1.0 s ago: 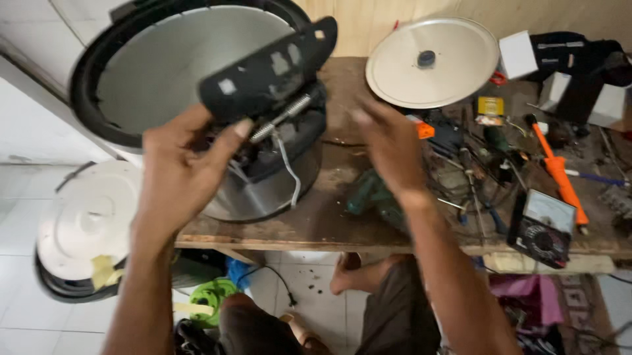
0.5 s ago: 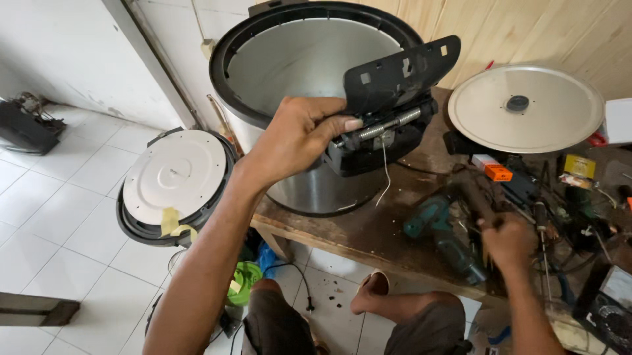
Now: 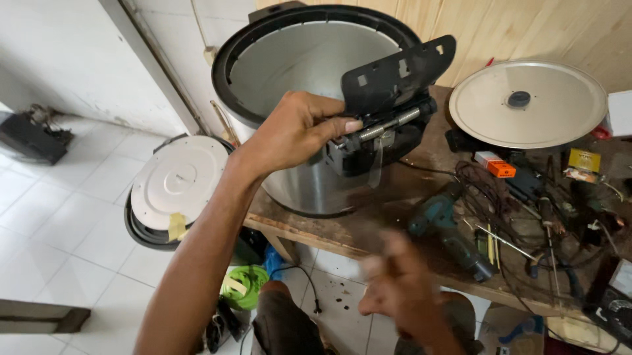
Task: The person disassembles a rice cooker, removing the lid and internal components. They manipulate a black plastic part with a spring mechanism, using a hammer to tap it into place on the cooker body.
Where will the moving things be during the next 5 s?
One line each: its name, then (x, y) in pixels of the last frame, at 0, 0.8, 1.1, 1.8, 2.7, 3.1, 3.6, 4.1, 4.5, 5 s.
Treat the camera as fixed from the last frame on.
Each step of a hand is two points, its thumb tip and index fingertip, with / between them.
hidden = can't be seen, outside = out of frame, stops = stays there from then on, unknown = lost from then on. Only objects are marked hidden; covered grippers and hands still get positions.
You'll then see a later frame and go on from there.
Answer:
large steel rice cooker body with black rim: (318, 106) (318, 106) (318, 106) (318, 106) (318, 106) (324, 104) (329, 101) (328, 103) (346, 97) (346, 103)
black hinge plate with spring: (395, 89) (391, 88) (392, 90) (398, 95) (394, 96) (362, 108) (288, 123) (201, 128) (223, 111) (216, 113)
hammer: (373, 237) (304, 202) (308, 201) (289, 216) (461, 222) (492, 207) (526, 198) hidden hidden hidden
left hand: (358, 130)/(329, 150) (353, 138)/(308, 147) (356, 137)/(312, 145) (362, 136)/(315, 145) (369, 166)/(331, 115) (340, 160)/(302, 133) (266, 156)/(254, 122) (188, 139)/(174, 120) (273, 167)/(182, 117) (271, 167)/(175, 117)
right hand: (371, 266)/(377, 238) (314, 238)/(312, 209) (312, 233)/(307, 203) (305, 252)/(295, 222) (449, 244)/(448, 234) (487, 230)/(502, 222) (396, 174)/(422, 120) (295, 168)/(333, 136) (304, 154)/(309, 130) (277, 156)/(288, 157)

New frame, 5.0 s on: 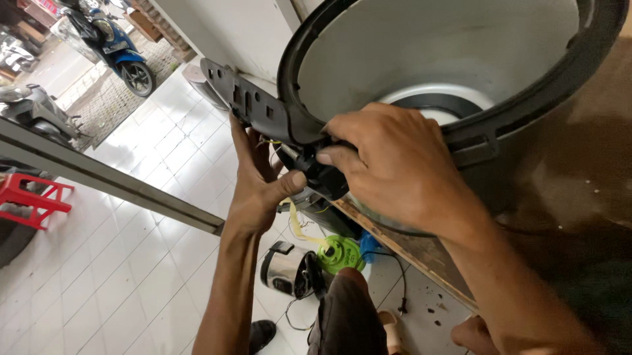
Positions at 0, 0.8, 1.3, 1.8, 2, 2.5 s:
large steel rice cooker body with black rim: (444, 99) (361, 97) (325, 112) (322, 111) (320, 115) (317, 127)
black hinge plate with spring: (259, 108) (281, 113) (308, 127) (329, 150) (336, 148) (359, 173)
left hand: (301, 181)/(236, 106) (247, 126)/(260, 117) (237, 140)/(259, 146) (245, 153)/(263, 144) (246, 159)/(254, 153) (252, 182)/(266, 162)
right hand: (323, 163)/(339, 165) (317, 182)/(336, 182) (369, 217)/(381, 198) (406, 219)/(413, 189) (424, 225)/(432, 207) (436, 260)/(473, 235)

